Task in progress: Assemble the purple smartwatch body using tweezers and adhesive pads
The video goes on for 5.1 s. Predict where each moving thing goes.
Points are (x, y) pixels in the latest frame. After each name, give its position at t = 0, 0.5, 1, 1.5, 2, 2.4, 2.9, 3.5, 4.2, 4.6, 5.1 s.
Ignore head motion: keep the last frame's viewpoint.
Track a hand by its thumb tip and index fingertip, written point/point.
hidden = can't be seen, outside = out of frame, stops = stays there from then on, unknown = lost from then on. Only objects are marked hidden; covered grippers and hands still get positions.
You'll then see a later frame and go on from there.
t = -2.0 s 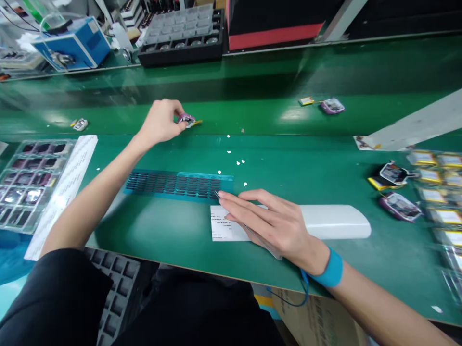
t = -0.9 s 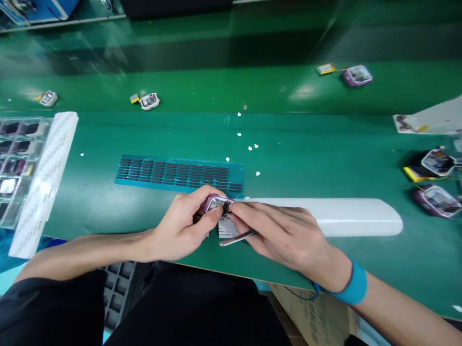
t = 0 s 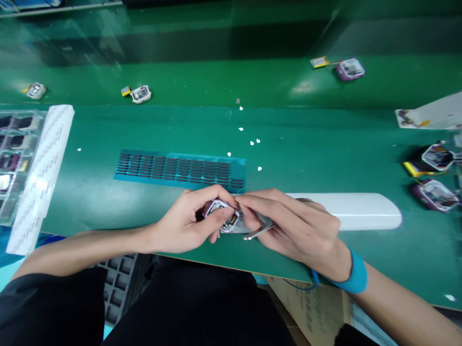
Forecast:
purple smartwatch body with battery: (222, 215) (217, 208) (217, 210) (217, 214) (215, 212) (219, 213) (220, 206) (219, 205) (217, 201) (218, 210) (230, 220)
metal tweezers: (261, 229) (260, 225) (259, 239) (247, 241) (282, 169) (244, 234) hidden hidden (239, 205) (254, 198) (265, 178)
left hand: (237, 210)/(234, 213) (230, 204)/(228, 209) (233, 203)/(226, 208) (228, 213)/(223, 214) (225, 212)/(223, 207) (224, 213)/(223, 202) (227, 208)/(222, 200) (222, 204)/(221, 200) (220, 198)/(216, 204) (223, 209)/(221, 216) (241, 227)/(242, 219)
right hand: (246, 207)/(233, 200) (248, 205)/(235, 202) (247, 213)/(234, 205) (256, 222)/(228, 209) (286, 171)/(264, 157) (255, 214)/(228, 201) (249, 208)/(234, 202) (255, 202)/(236, 202) (247, 205)/(225, 197) (232, 203)/(231, 215) (248, 195)/(243, 213)

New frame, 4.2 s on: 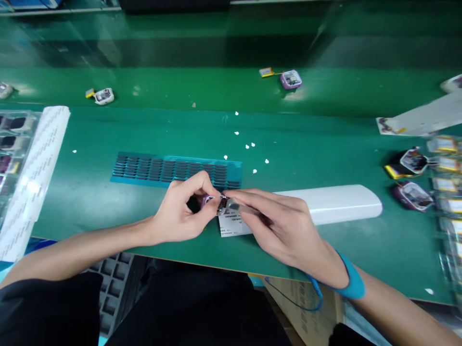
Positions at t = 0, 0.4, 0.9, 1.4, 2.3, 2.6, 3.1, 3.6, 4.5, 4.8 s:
purple smartwatch body with battery: (215, 203) (217, 212) (229, 222) (229, 235) (228, 230) (221, 205) (230, 218) (229, 219) (223, 194) (229, 201)
metal tweezers: (237, 207) (251, 200) (261, 181) (270, 182) (279, 175) (310, 174) (275, 186) (275, 184) (275, 191) (275, 193)
white adhesive pad sheet: (300, 209) (300, 209) (300, 209) (294, 212) (294, 216) (301, 213) stops
left hand: (219, 200)/(215, 206) (221, 211)/(220, 218) (238, 229)/(240, 220) (229, 236)/(228, 233) (226, 233)/(231, 230) (229, 219)/(241, 201) (235, 238)/(253, 211) (235, 239)/(253, 214) (220, 197)/(233, 188) (221, 199)/(230, 195)
right hand: (244, 207)/(223, 199) (230, 205)/(229, 217) (245, 197)/(240, 215) (248, 186)/(252, 209) (262, 175)/(258, 198) (293, 170)/(276, 182) (254, 187)/(245, 204) (254, 186)/(248, 205) unknown

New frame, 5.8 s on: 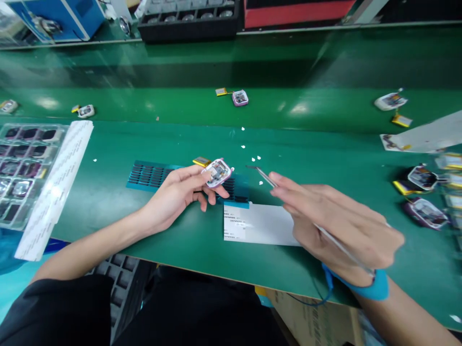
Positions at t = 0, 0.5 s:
purple smartwatch body with battery: (217, 173) (214, 183)
metal tweezers: (318, 226) (263, 243)
left hand: (216, 175)/(220, 183) (225, 187)/(208, 191)
right hand: (283, 203)/(272, 191) (254, 230)/(234, 222)

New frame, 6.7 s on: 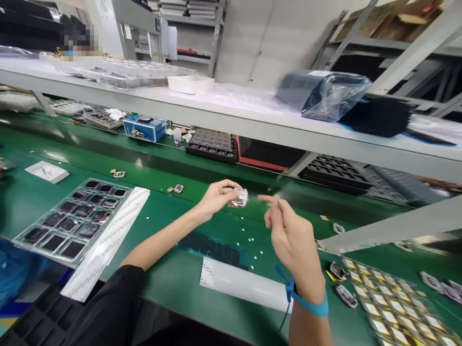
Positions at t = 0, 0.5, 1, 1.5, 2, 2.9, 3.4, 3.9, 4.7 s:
purple smartwatch body with battery: (240, 197) (255, 200) (253, 191) (250, 195) (252, 197) (252, 200) (251, 201) (252, 200) (260, 201)
metal tweezers: (280, 204) (277, 209) (278, 233) hidden hidden (274, 224) (276, 231) (276, 228) (278, 223)
left hand: (243, 190)/(240, 190) (259, 204)/(254, 199) (251, 201)/(254, 196) (248, 203)/(251, 200) (248, 201)/(249, 201) (260, 207)/(253, 207) (251, 209)/(252, 209) (250, 212)/(246, 205) (250, 224)/(252, 219)
right hand: (272, 207)/(257, 202) (258, 204)/(258, 203) (257, 207)/(255, 200) (253, 213)/(250, 208) (255, 219)/(247, 213) (261, 206)/(254, 203) (262, 205)/(257, 202) (260, 210)/(254, 206) (254, 214)/(252, 217)

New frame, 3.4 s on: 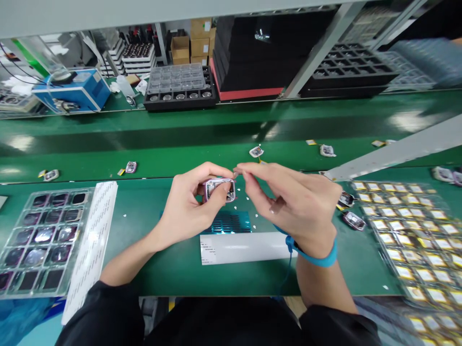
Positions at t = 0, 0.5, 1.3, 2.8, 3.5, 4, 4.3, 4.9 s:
purple smartwatch body with battery: (219, 190) (222, 188) (224, 218) (222, 266) (227, 260) (236, 264) stops
metal tweezers: (275, 208) (276, 208) (279, 210) (261, 256) (281, 249) (273, 255) (275, 258) (277, 261)
left hand: (232, 185)/(235, 183) (233, 188)/(225, 180) (234, 213)/(233, 211) (225, 266)/(228, 259) (238, 273)/(231, 246) (245, 275)/(242, 254) (247, 279)/(244, 254) (240, 270)/(244, 252)
right hand: (250, 170)/(240, 168) (248, 180)/(237, 177) (234, 204)/(233, 204) (250, 250)/(243, 254) (272, 240)/(259, 249) (259, 249)/(248, 257) (262, 251)/(253, 257) (261, 255)/(248, 258)

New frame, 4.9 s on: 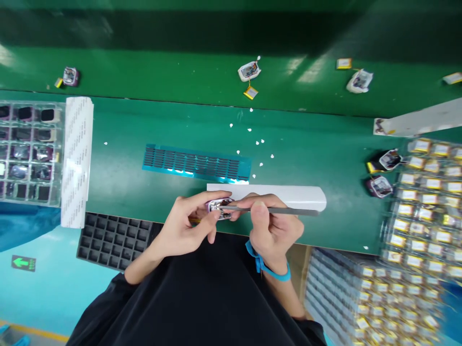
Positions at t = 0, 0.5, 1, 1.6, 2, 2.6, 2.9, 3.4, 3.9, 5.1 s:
purple smartwatch body with battery: (219, 208) (227, 196) (237, 195) (238, 192) (204, 124) (197, 129) (201, 133) (203, 136) (203, 139) (205, 133)
metal tweezers: (269, 210) (292, 190) (279, 188) (318, 174) (276, 155) (235, 175) (235, 177) (234, 179) (235, 181) (242, 171)
left hand: (223, 212)/(232, 196) (224, 195)/(232, 194) (231, 192)/(240, 188) (235, 194)/(240, 189) (206, 123)/(210, 129) (202, 130)/(185, 139) (207, 134)/(190, 142) (207, 138)/(190, 146) (208, 139)/(190, 148) (212, 140)/(207, 124)
right hand: (252, 201)/(234, 202) (279, 190)/(266, 185) (263, 185)/(254, 179) (291, 166)/(285, 156) (263, 147)/(260, 129) (227, 168)/(212, 161) (225, 169)/(211, 161) (224, 171)/(208, 161) (225, 171)/(214, 159) (232, 164)/(225, 149)

